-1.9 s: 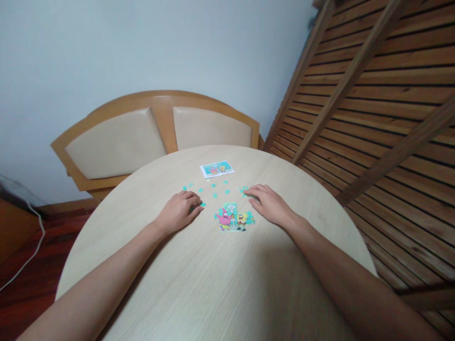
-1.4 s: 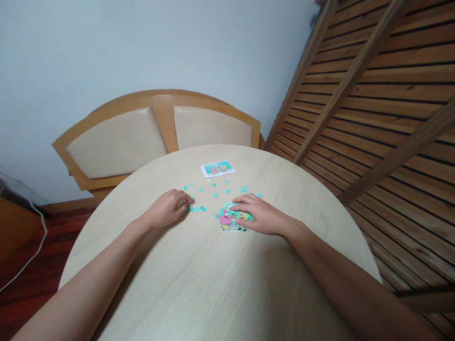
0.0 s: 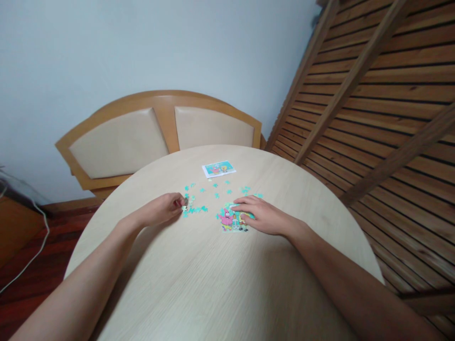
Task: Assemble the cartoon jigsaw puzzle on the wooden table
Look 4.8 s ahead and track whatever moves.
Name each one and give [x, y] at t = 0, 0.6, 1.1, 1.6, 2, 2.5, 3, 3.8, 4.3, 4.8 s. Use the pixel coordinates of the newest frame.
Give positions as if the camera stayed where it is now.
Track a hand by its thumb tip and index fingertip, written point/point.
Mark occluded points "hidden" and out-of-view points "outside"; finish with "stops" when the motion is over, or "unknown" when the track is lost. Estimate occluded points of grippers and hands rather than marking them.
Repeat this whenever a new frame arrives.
pale green puzzle piece: [184, 207] [198, 207] [214, 217] [223, 223] [221, 217] [216, 226] stops
left hand: [181, 210]/[183, 209] [199, 207]/[198, 210] [216, 217]/[217, 220] [227, 225]/[223, 229] [226, 219]/[221, 220] [218, 226]/[225, 227] [220, 228]/[225, 227] [207, 209]/[208, 207] [185, 203]/[185, 202] [189, 205]/[191, 203]
right hand: [241, 216]/[231, 212] [242, 219]/[235, 212] [237, 217]/[232, 214] [225, 225]/[220, 223] [225, 221]/[226, 220] [233, 220]/[229, 217] [234, 223]/[227, 221] stops

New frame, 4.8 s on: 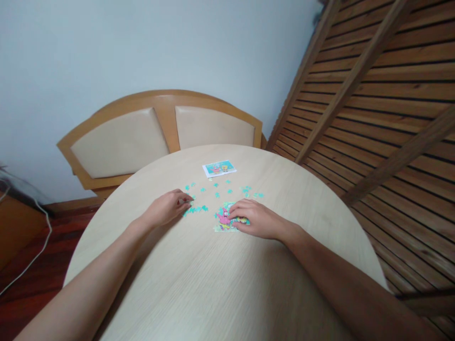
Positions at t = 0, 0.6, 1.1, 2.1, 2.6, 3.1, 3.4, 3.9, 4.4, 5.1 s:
pale patterned puzzle piece: hidden hidden [187, 202] [185, 203] [194, 203] [211, 225] [212, 226] [212, 227] [213, 228] [213, 219]
left hand: [189, 205]/[192, 203] [185, 201]/[184, 200] [183, 203]/[183, 203] [183, 205]/[183, 203] [194, 203]/[193, 206] [213, 222]/[212, 226] [214, 222]/[215, 227] [212, 222]/[214, 225] [211, 231]/[212, 226] [213, 219]/[214, 221]
right hand: [234, 223]/[226, 221] [234, 224]/[228, 222] [234, 223]/[228, 222] [234, 223]/[228, 222] [242, 212]/[238, 211] [240, 220]/[235, 216] stops

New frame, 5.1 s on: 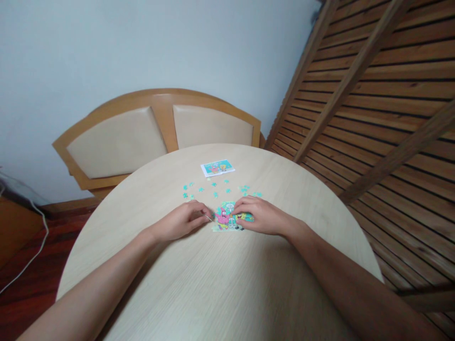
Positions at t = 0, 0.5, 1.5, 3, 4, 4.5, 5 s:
left hand: [210, 219]/[212, 220] [211, 217]/[217, 220] [218, 218]/[216, 218] [226, 243]/[235, 232] [225, 243]/[235, 233] [224, 237]/[234, 227] [201, 202]/[202, 194]
right hand: [238, 221]/[231, 217] [238, 222]/[231, 217] [231, 225]/[224, 217] [244, 226]/[238, 225] [240, 227]/[243, 227] stops

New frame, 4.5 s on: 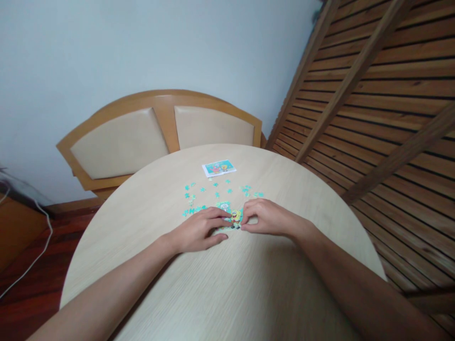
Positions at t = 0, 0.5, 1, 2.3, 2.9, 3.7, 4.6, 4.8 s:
pale green edge puzzle piece: hidden hidden hidden hidden hidden [211, 217] [216, 224] [216, 226]
left hand: [226, 237]/[236, 227] [202, 202]/[204, 194] [203, 200]/[205, 196] [204, 203]/[206, 198] [207, 205]/[211, 200] [214, 220]/[216, 216] [216, 223]/[218, 220] [218, 222]/[218, 220]
right hand: [243, 226]/[242, 229] [243, 227]/[243, 229] [244, 227]/[244, 229] [245, 205]/[240, 197] [238, 229]/[229, 213] [243, 226]/[235, 210] stops

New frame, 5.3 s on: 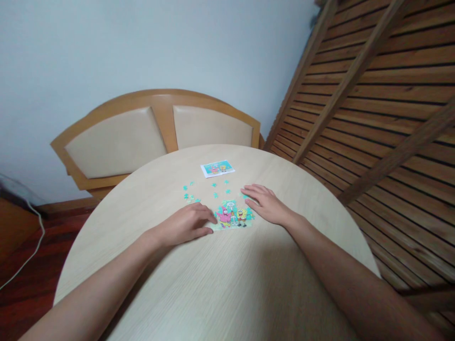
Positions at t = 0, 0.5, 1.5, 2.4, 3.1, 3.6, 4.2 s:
light turquoise puzzle piece: hidden hidden [248, 195] [250, 218] stops
left hand: [213, 231]/[217, 226] [214, 230]/[217, 234] [216, 224]/[226, 216] [217, 236]/[226, 226] stops
right hand: [246, 201]/[240, 193] [250, 198]/[246, 197] [248, 193]/[246, 197] [253, 221]/[250, 219] stops

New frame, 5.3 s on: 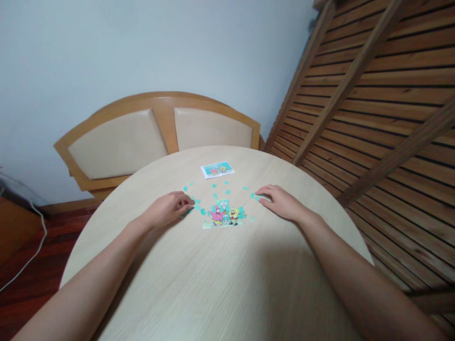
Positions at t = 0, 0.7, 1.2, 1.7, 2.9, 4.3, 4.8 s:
left hand: [192, 206]/[193, 207] [201, 213]/[201, 215] [204, 211]/[208, 212] [210, 213]/[209, 217] [209, 214]/[211, 216] [200, 214]/[207, 215] [205, 209]/[203, 211]
right hand: [259, 199]/[254, 196] [259, 199]/[254, 196] [259, 199]/[254, 196] [258, 199]/[254, 196] [238, 218]/[231, 210] [237, 222]/[231, 215] [237, 222]/[231, 215]

